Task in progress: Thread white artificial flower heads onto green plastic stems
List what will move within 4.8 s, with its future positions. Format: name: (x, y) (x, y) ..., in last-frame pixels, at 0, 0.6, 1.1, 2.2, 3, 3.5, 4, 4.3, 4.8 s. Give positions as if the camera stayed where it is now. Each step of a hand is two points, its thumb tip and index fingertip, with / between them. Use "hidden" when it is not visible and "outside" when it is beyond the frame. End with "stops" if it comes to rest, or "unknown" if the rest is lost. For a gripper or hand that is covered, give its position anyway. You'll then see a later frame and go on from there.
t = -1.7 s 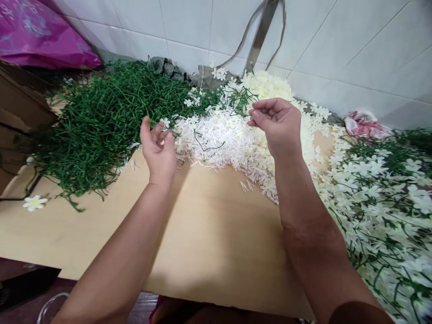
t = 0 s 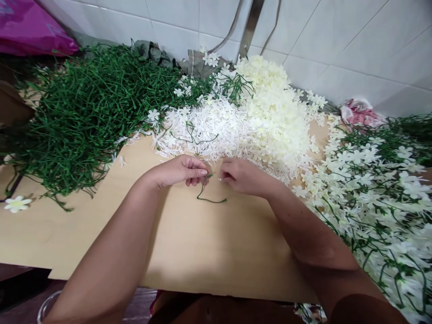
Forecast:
white artificial flower head: hidden hidden (207, 143) (209, 152) (212, 147) (210, 150) (212, 155) (213, 156) (213, 152)
left hand: (212, 176)/(208, 179) (211, 155)/(210, 156) (208, 147)/(202, 152) (208, 152)/(204, 159) (206, 149)/(205, 148) (210, 150)/(205, 151) (215, 154)/(206, 155) (212, 155)/(207, 156) (211, 153)/(207, 153)
right hand: (227, 175)/(226, 181) (232, 145)/(229, 147) (214, 144)/(210, 147) (214, 150)/(212, 150) (211, 147)/(220, 144) (205, 153)/(211, 143) (208, 155)/(213, 150) (210, 151)/(216, 151) (209, 157)/(214, 152)

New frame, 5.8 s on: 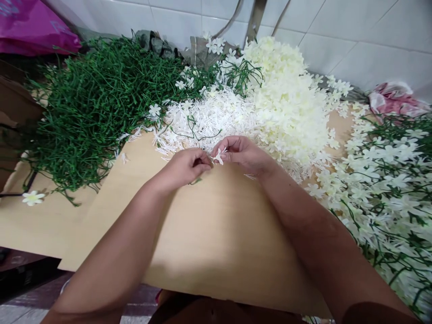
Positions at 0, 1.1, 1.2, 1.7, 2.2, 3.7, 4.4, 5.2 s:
green plastic stem: (201, 173) (188, 177) (188, 177) (189, 177) (191, 177) (198, 174) (176, 132) (209, 182)
white artificial flower head: (219, 157) (210, 159) (211, 159) (211, 160) (215, 157) (213, 149) (182, 109) (238, 190)
left hand: (209, 167)/(207, 168) (208, 161)/(204, 163) (208, 162)/(204, 162) (211, 162)/(205, 164) (213, 157)/(207, 165) (211, 144)/(208, 153) (168, 113)/(172, 123) (202, 146)/(206, 147)
right hand: (220, 158)/(221, 155) (203, 160)/(213, 159) (202, 162)/(213, 159) (204, 164)/(215, 158) (208, 160)/(217, 155) (207, 150)/(221, 147) (205, 166)/(208, 168) (243, 118)/(251, 122)

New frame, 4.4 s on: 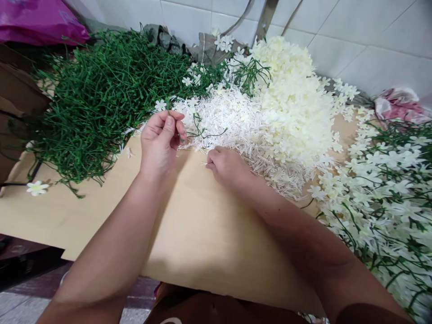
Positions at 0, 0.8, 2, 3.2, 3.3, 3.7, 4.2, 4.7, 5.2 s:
green plastic stem: (184, 129) (213, 180) (213, 180) (213, 180) (213, 180) (213, 180) (216, 158) (217, 156) (210, 159)
white artificial flower head: (191, 105) (241, 189) (241, 189) (241, 189) (241, 189) (241, 189) (209, 176) (209, 178) (202, 178)
white artificial flower head: hidden (262, 116) (226, 135) (225, 139) (225, 140) (235, 137) (234, 146) (229, 147) (221, 150)
left hand: (177, 109)/(180, 119) (207, 144)/(211, 145) (225, 139)/(220, 137) (229, 137)/(219, 138) (229, 138)/(219, 140) (229, 147)/(221, 151) (216, 151)/(217, 152) (222, 148)/(219, 150) (220, 149)/(216, 153)
right hand: (209, 164)/(211, 166) (250, 117)/(258, 121) (230, 134)/(229, 137) (227, 137)/(232, 140) (226, 138)/(231, 139) (234, 137)/(236, 137) (235, 147)/(235, 146) (225, 152)/(232, 148) (216, 153)/(227, 152)

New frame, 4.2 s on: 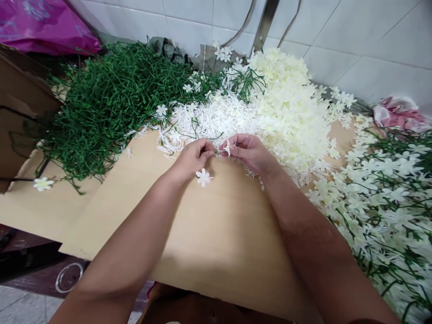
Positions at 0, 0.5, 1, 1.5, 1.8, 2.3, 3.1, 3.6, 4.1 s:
green plastic stem: (211, 160) (212, 158) (204, 161) (204, 163) (210, 159) (207, 161) (204, 167) (208, 161) hidden
white artificial flower head: (203, 177) (203, 179) (196, 179) (193, 181) (204, 180) (201, 178) (214, 179) (209, 179) hidden
white artificial flower head: (227, 148) (223, 150) (215, 153) (216, 154) (220, 150) (218, 152) (220, 150) (221, 150) hidden
left hand: (212, 153)/(212, 155) (216, 151)/(214, 153) (215, 152)/(211, 155) (216, 155)/(212, 158) (219, 147)/(212, 156) (218, 149)/(213, 158) (224, 146)/(214, 159) (228, 144)/(218, 159) (221, 140)/(219, 152)
right hand: (227, 150)/(229, 149) (218, 154)/(227, 151) (209, 155)/(221, 154) (209, 158)/(221, 156) (215, 153)/(224, 150) (213, 154)/(222, 152) (217, 151)/(223, 150) (219, 152)/(228, 150) (369, 79)/(321, 106)

